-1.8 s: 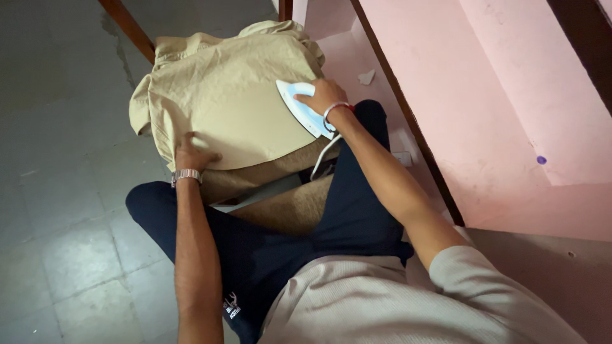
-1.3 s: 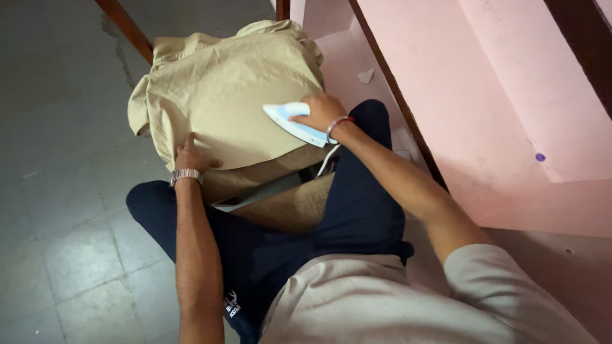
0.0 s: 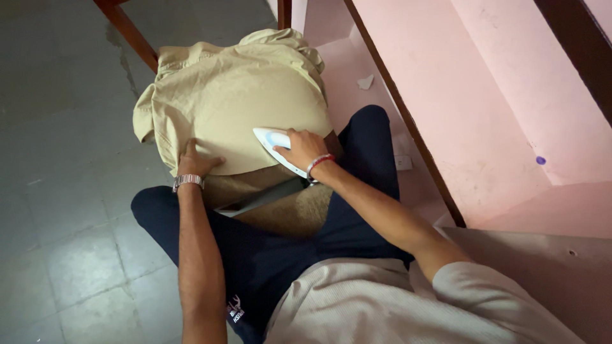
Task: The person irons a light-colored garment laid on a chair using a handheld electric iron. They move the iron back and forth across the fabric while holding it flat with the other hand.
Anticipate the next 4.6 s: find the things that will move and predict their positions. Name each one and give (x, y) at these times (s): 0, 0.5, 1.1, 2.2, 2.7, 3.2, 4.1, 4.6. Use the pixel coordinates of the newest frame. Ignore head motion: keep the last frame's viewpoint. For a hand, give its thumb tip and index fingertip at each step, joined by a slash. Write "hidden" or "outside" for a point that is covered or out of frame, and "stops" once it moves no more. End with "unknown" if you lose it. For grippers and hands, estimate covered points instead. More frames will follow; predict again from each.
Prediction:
white and blue electric iron: (284, 151) (282, 92) (246, 145) (223, 150) (222, 117) (248, 143) (325, 117) (295, 139)
left hand: (224, 162)/(192, 138) (226, 166)/(191, 138) (203, 156)/(192, 141) (168, 133)/(158, 135) (187, 136)/(184, 142) (205, 145)/(191, 143) (212, 156)/(188, 141) (210, 156)/(186, 141)
right hand: (275, 148)/(290, 138) (270, 78)/(288, 75) (240, 150)/(249, 134) (210, 151)/(211, 142) (209, 112)/(219, 101) (240, 144)/(250, 128) (320, 102)/(335, 101) (288, 131)/(302, 119)

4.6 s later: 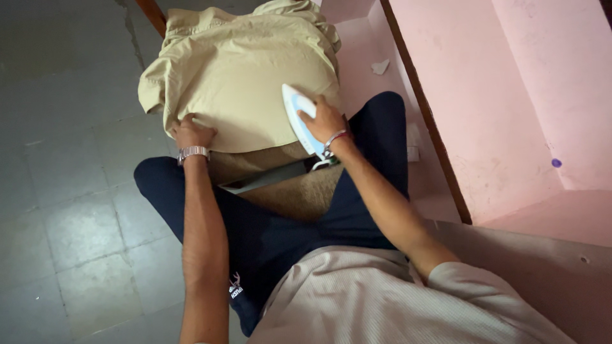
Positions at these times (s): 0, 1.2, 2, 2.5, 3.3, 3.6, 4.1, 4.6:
white and blue electric iron: (306, 121) (285, 129) (233, 134) (274, 133) (227, 134) (258, 139) (222, 130) (231, 138)
left hand: (216, 131)/(192, 114) (296, 127)/(292, 108) (240, 127)/(224, 107) (280, 123)/(278, 105) (223, 125)/(215, 106) (265, 128)/(261, 106) (214, 117)/(204, 103) (232, 128)/(224, 107)
right hand: (299, 112)/(315, 100) (295, 98)/(310, 77) stops

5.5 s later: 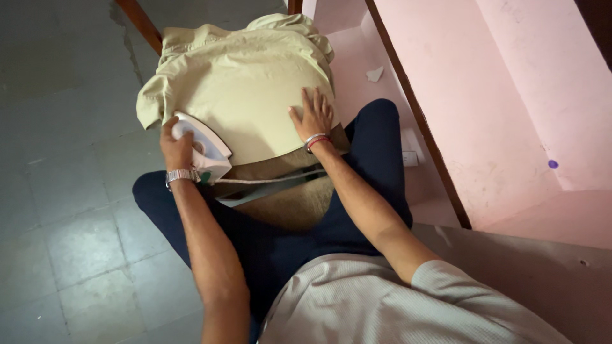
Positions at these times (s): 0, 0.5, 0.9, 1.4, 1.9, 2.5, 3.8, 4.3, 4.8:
white and blue electric iron: (202, 146) (219, 135) (206, 119) (239, 127) (234, 106) (253, 107) (200, 141) (210, 148) (224, 109)
left hand: (190, 129)/(178, 114) (212, 123)/(204, 105) (193, 108)/(187, 88) (236, 115)/(233, 97) (232, 96)/(231, 77) (255, 90)/(246, 71) (183, 127)/(178, 110) (195, 133)/(188, 118) (218, 90)/(208, 77)

